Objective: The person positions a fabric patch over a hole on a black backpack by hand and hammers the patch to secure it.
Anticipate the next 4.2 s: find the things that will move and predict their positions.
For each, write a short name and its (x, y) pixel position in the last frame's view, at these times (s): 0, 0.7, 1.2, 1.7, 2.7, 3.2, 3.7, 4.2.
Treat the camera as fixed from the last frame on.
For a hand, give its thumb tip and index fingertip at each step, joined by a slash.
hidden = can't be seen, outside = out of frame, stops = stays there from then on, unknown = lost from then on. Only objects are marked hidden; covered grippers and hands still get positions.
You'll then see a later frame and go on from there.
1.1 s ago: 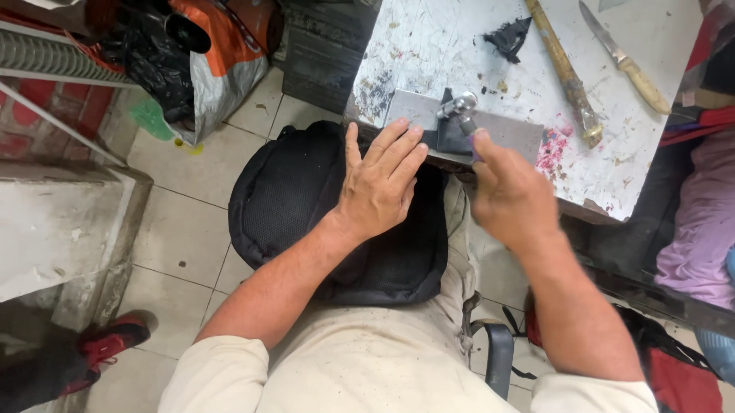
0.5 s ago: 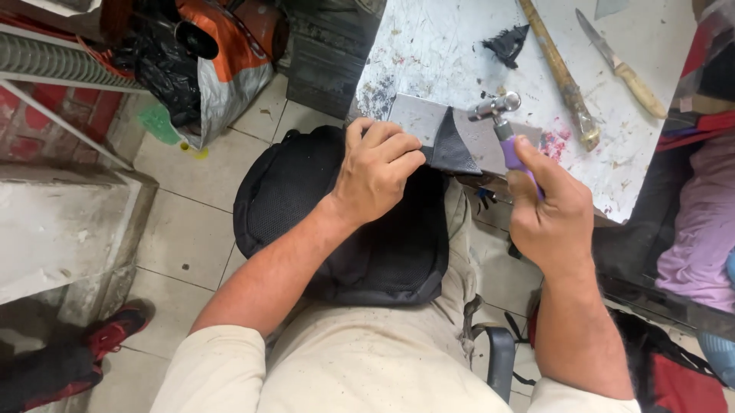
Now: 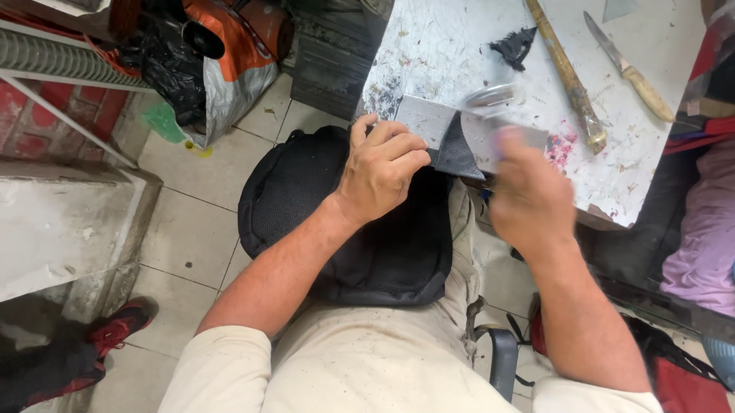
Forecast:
purple-handled hammer: (504, 131) (531, 137) stops
dark triangular fabric patch: (457, 150) (372, 132) (423, 214) (394, 204) (355, 294) (318, 313) (289, 312) (291, 295)
black backpack: (347, 220) (347, 220) (347, 220) (347, 220) (347, 227) (348, 237) stops
left hand: (412, 150)/(422, 163) (367, 165)/(359, 154) (387, 238)/(390, 217) (379, 213)/(382, 213) (339, 280)/(350, 288) (313, 296)/(308, 304) (298, 287)/(286, 296) (293, 273)/(278, 283)
right hand: (501, 166)/(501, 133) (465, 187)/(468, 175) (415, 227)/(434, 184) (393, 236)/(399, 214) (365, 298)/(362, 290) (360, 295)/(364, 296) stops

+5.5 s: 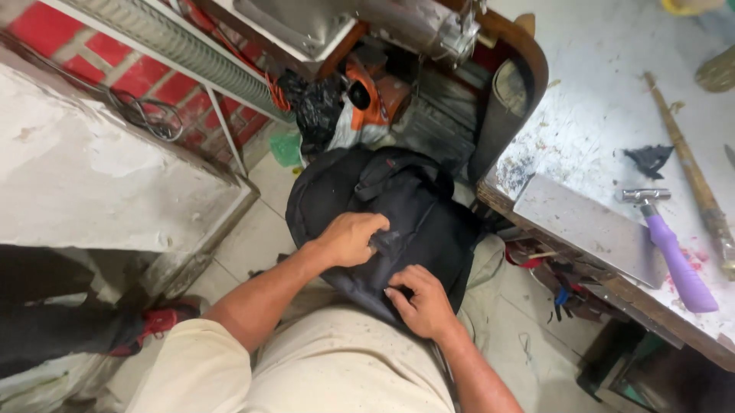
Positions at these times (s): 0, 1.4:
dark triangular fabric patch: (387, 241) (211, 114)
black backpack: (387, 227) (256, 171)
left hand: (375, 245)/(385, 229) (204, 129)/(205, 127)
right hand: (388, 291)/(391, 289) (324, 223)/(345, 196)

